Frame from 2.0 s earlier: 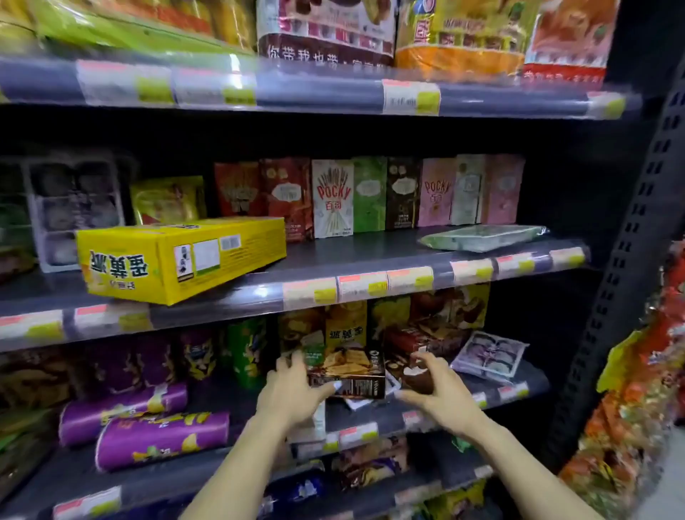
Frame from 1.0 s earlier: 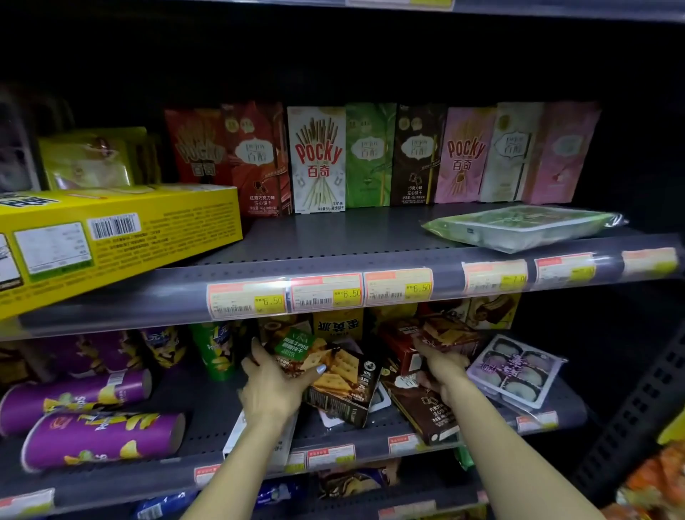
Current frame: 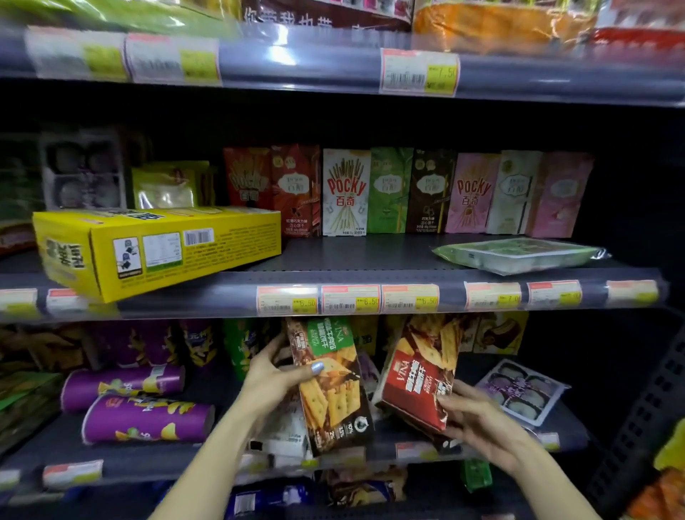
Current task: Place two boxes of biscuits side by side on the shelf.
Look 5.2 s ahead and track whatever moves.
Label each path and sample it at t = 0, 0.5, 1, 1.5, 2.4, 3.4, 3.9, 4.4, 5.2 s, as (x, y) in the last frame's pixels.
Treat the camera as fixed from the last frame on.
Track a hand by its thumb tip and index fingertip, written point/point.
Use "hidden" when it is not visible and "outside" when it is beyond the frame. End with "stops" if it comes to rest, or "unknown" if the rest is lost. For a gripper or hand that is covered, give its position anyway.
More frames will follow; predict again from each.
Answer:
green and brown VINA biscuit box: (330, 384) (193, 421) outside outside outside outside outside outside outside
red VINA biscuit box: (422, 373) (258, 409) (62, 480) (26, 441) outside outside outside outside (22, 380)
left hand: (320, 373)/(291, 333) (169, 415)/(167, 382) outside outside outside outside outside outside outside
right hand: (437, 412)/(427, 381) (278, 477)/(286, 403) outside/(120, 458) (6, 505)/(85, 429) outside/(49, 422) outside/(32, 385) outside/(9, 392) outside/(4, 390) (8, 409)/(68, 370)

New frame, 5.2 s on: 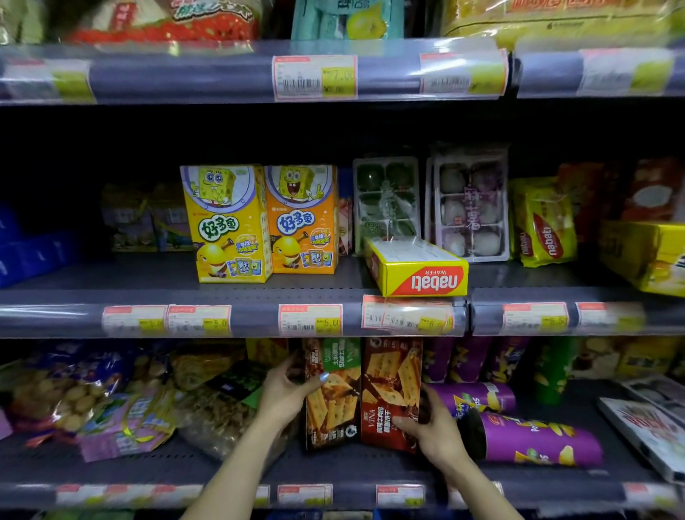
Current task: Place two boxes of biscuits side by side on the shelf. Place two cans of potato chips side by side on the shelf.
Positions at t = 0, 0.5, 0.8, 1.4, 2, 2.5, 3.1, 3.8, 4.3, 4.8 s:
green and brown VINA biscuit box: (332, 392) (323, 382) (325, 377) (327, 371) (326, 369) (325, 375) stops
red VINA biscuit box: (391, 393) (381, 386) (378, 381) (379, 373) (378, 370) (374, 377) stops
purple potato chip can: (472, 399) (472, 399) (472, 399) (472, 399) (472, 399) (472, 399) (476, 396) (466, 378) (477, 388) (467, 392)
purple potato chip can: (533, 441) (533, 441) (533, 441) (533, 441) (533, 441) (533, 441) (506, 442) (506, 414) (499, 401) (500, 399)
left hand: (330, 377)/(307, 356) (317, 370)/(304, 353) (321, 361)/(309, 346) (320, 358)/(311, 339) (322, 363)/(306, 346) (428, 415)/(412, 382) (451, 414)/(431, 372) (460, 394)/(447, 352) (471, 372)/(457, 337) (484, 407)/(454, 373)
right hand: (390, 423)/(410, 385) (382, 406)/(403, 372) (381, 401)/(398, 370) (380, 389)/(399, 362) (379, 390)/(401, 371) (461, 420)/(465, 397) (523, 455)/(502, 401) (537, 435)/(526, 393) (519, 399)/(516, 374) (516, 417)/(518, 380)

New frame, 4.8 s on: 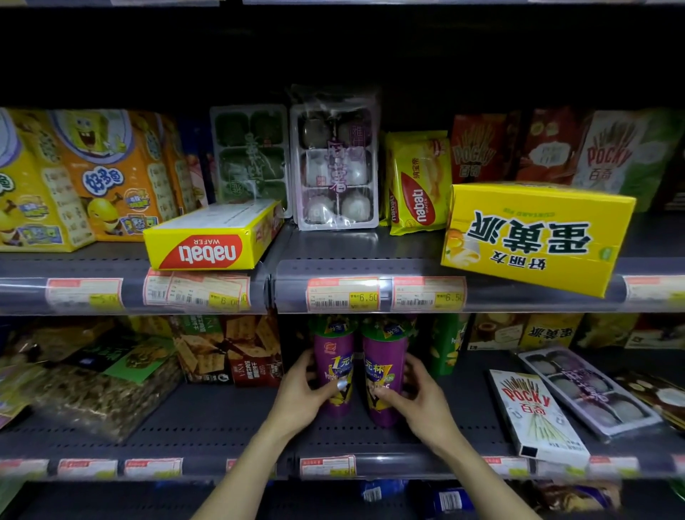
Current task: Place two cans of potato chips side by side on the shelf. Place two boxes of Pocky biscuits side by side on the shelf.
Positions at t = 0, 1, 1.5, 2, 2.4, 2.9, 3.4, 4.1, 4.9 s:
purple potato chip can: (333, 367) (318, 360) stops
purple potato chip can: (385, 371) (365, 360) stops
white Pocky box: (537, 416) (537, 416) (537, 416) (537, 416) (523, 415) (515, 415) (527, 406) (569, 403) outside
brown Pejoy biscuit box: (657, 395) (657, 395) (657, 395) (657, 395) (657, 395) (662, 408) (669, 413) outside outside
left hand: (348, 382)/(329, 346) (331, 376)/(310, 343) (336, 390)/(300, 365) (514, 424)/(487, 401) (552, 417)/(510, 388) (556, 420)/(479, 381) (557, 416)/(511, 388) (595, 411)/(565, 382) outside
right hand: (375, 392)/(392, 354) (352, 372)/(368, 342) (391, 392)/(411, 365) (591, 419)/(598, 413) (619, 409)/(630, 403) (680, 403)/outside outside outside outside

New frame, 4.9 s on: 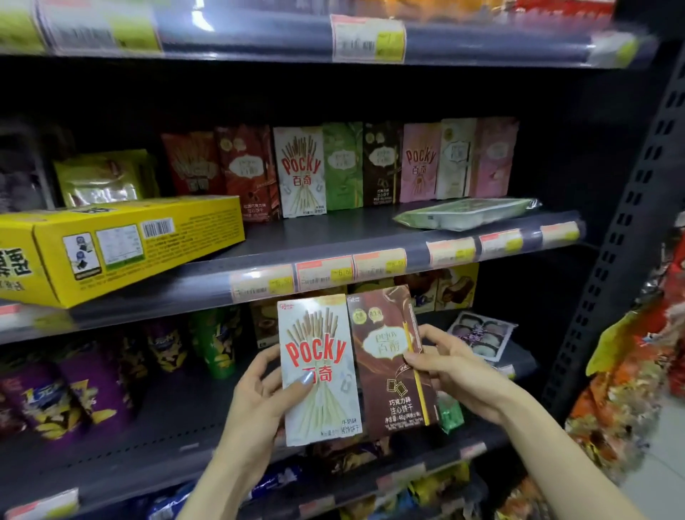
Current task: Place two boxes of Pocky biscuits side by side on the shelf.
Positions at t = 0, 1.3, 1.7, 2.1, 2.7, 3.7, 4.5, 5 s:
white Pocky box: (319, 369) (307, 161) (309, 167) (313, 176) (311, 176) (308, 176) (306, 176) (314, 171)
brown Pejoy biscuit box: (391, 359) (399, 169) (395, 173) (392, 176) (388, 173) (385, 172) (386, 168) (384, 161)
left hand: (316, 380)/(302, 350) (306, 168)/(285, 157) (307, 172)/(294, 163) (313, 184)/(296, 171) (311, 183)/(293, 169) (305, 181)/(286, 167) (310, 182)/(278, 177) (425, 179)/(395, 186)
right hand: (400, 358)/(400, 346) (413, 162)/(416, 151) (406, 171)/(408, 160) (404, 178)/(406, 167) (400, 173)/(402, 168) (397, 170)/(399, 162) (405, 159)/(419, 149) (466, 169)/(472, 175)

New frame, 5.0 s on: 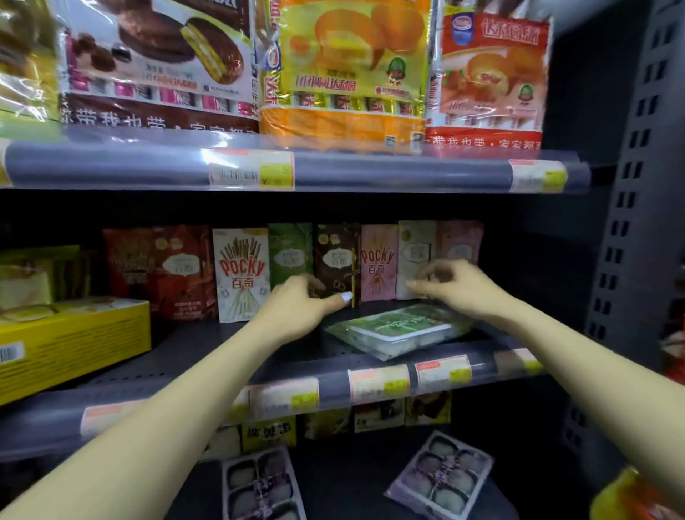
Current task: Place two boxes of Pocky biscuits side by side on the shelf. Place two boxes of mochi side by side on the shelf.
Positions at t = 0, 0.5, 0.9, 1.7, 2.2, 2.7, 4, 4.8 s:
green mochi tray: (398, 328) (403, 327) (394, 319) (356, 446) outside outside outside outside
purple mochi tray: (442, 477) (442, 477) (442, 477) (442, 477) (445, 479) (441, 473) outside hidden
left hand: (352, 294)/(326, 295) (396, 322)/(347, 298) (390, 313)/(357, 300) (344, 494)/(322, 436) outside outside outside unknown
right hand: (404, 283)/(416, 286) (442, 304)/(447, 303) (425, 318)/(431, 306) (460, 456)/(465, 438) (453, 490)/(487, 467) (440, 483)/(482, 472) outside outside

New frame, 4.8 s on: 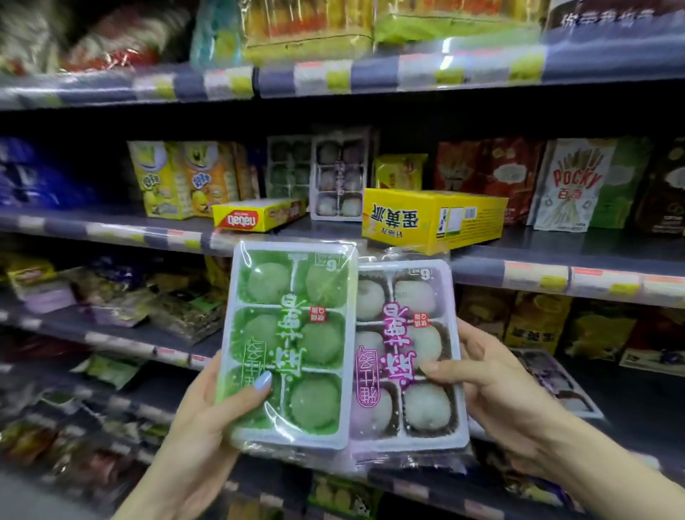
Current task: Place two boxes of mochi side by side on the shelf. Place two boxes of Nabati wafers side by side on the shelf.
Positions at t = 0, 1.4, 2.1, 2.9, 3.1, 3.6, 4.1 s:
green mochi tray: (289, 345) (200, 179) (201, 164) (198, 165) (208, 164) (243, 177) (279, 184)
purple mochi tray: (401, 357) (316, 176) (323, 178) (289, 154) stops
yellow Nabati wafer box: (258, 214) (258, 214) (258, 214) (278, 208) (285, 201) (311, 183) (314, 190)
left hand: (286, 407)/(282, 347) (192, 202)/(191, 177) (198, 188)/(192, 166) (194, 184)/(187, 164) (208, 182)/(201, 165) (232, 196)/(230, 174) (273, 193)/(260, 183)
right hand: (422, 379)/(400, 324) (338, 174)/(350, 159) (343, 177)/(374, 161) (268, 194)/(276, 205) (279, 189)/(282, 200) (310, 176)/(309, 186) (310, 185)/(313, 189)

